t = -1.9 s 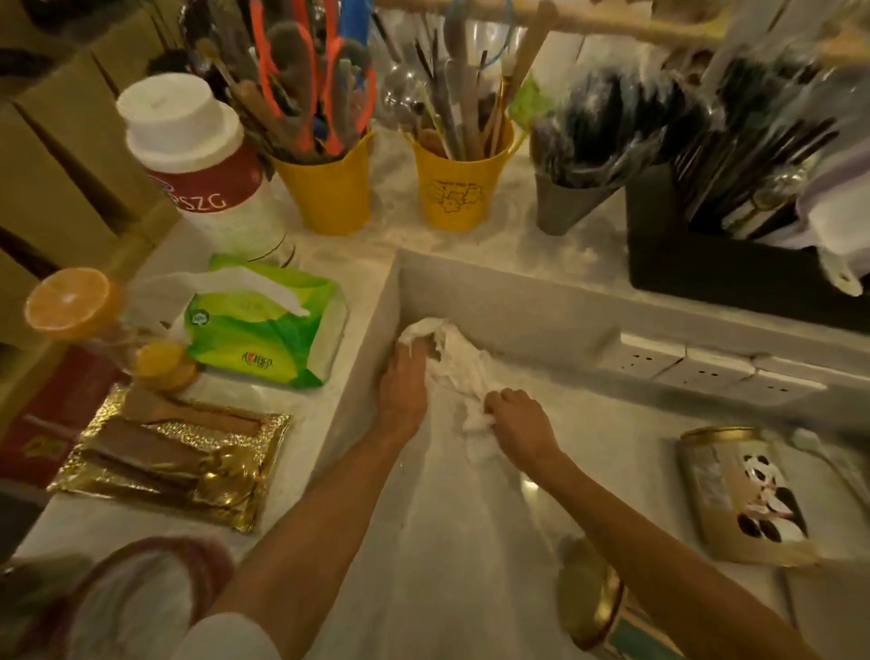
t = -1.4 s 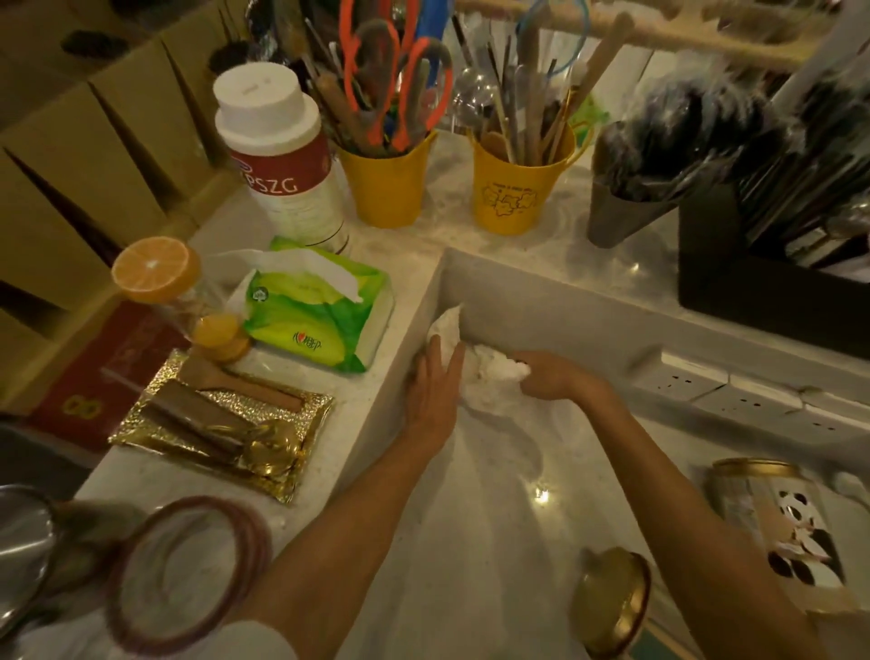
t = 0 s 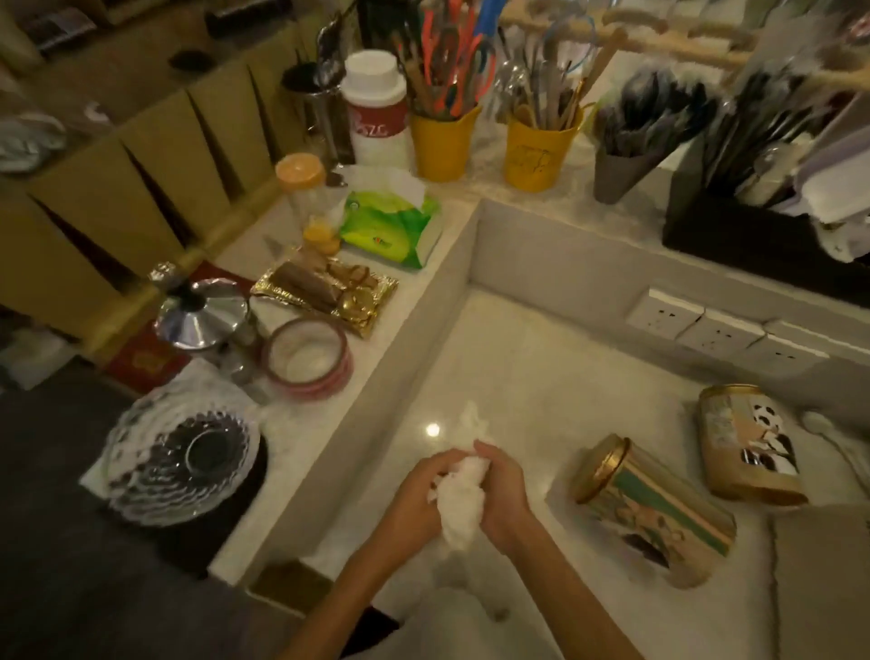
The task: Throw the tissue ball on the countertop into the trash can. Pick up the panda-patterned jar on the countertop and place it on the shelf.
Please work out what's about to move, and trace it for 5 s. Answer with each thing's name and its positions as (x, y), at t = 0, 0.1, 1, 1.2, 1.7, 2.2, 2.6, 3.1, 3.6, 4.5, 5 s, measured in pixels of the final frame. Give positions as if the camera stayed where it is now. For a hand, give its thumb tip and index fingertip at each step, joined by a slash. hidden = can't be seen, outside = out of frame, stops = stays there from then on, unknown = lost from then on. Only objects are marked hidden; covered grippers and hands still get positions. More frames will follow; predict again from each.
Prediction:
crumpled white tissue: (461, 498) (412, 528) (268, 631) (287, 607) (333, 580) (312, 571) (312, 571) (312, 571) (312, 571) (312, 571) hidden
panda tin with green stripe: (655, 513) (655, 513) (655, 513) (655, 513) (655, 513) (655, 513) (655, 513) (655, 513) (655, 513) (549, 518) outside
left hand: (448, 496)/(464, 458) (398, 536)/(410, 512) outside/(109, 659) (169, 636)/(183, 613) (277, 587)/(284, 554) (176, 609)/(181, 613) outside outside (569, 589)/(573, 558) (617, 574)/(520, 480) outside
right hand: (465, 451)/(448, 456) (403, 532)/(408, 506) (189, 646)/(217, 619) (228, 617)/(238, 599) (299, 587)/(301, 556) (218, 611)/(226, 619) outside outside outside (601, 559)/(582, 521) outside

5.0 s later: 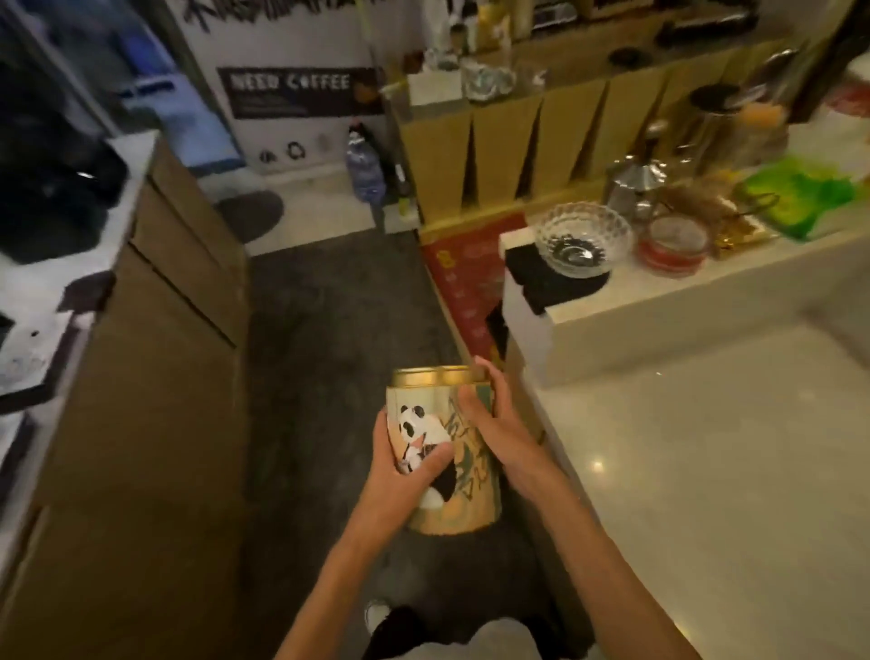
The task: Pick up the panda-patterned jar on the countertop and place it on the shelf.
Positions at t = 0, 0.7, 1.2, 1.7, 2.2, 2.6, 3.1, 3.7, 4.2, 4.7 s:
panda tin with green stripe: (443, 449) outside hidden hidden hidden hidden hidden hidden hidden hidden
left hand: (451, 455)/(412, 399) outside unknown
right hand: (458, 387)/(475, 357) outside unknown

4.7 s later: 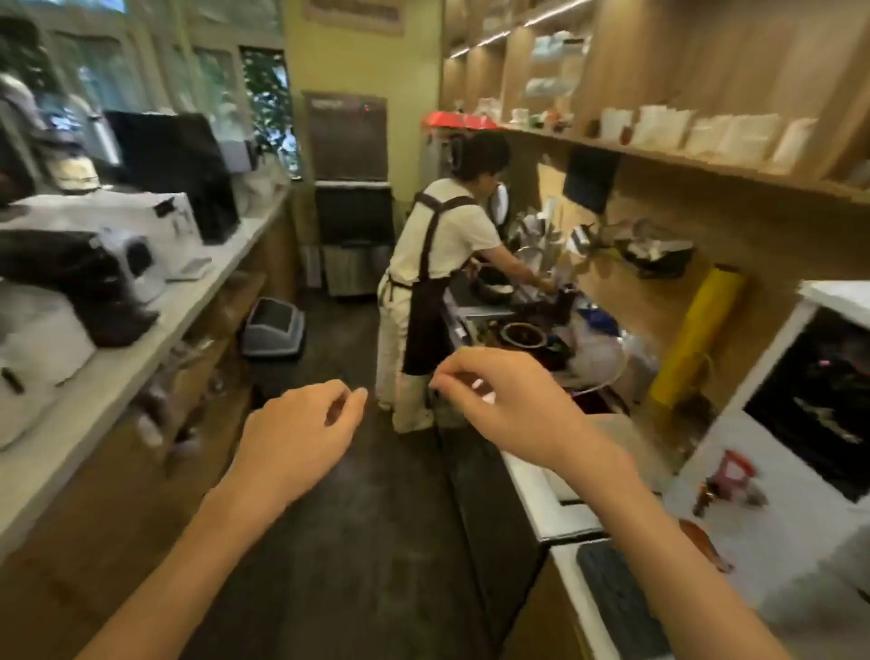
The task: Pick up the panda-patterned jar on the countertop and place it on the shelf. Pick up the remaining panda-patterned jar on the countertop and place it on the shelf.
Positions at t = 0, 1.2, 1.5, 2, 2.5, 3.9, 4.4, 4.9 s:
left hand: (367, 389)/(350, 417) outside outside outside outside outside outside outside
right hand: (440, 381)/(433, 385) outside outside outside outside unknown

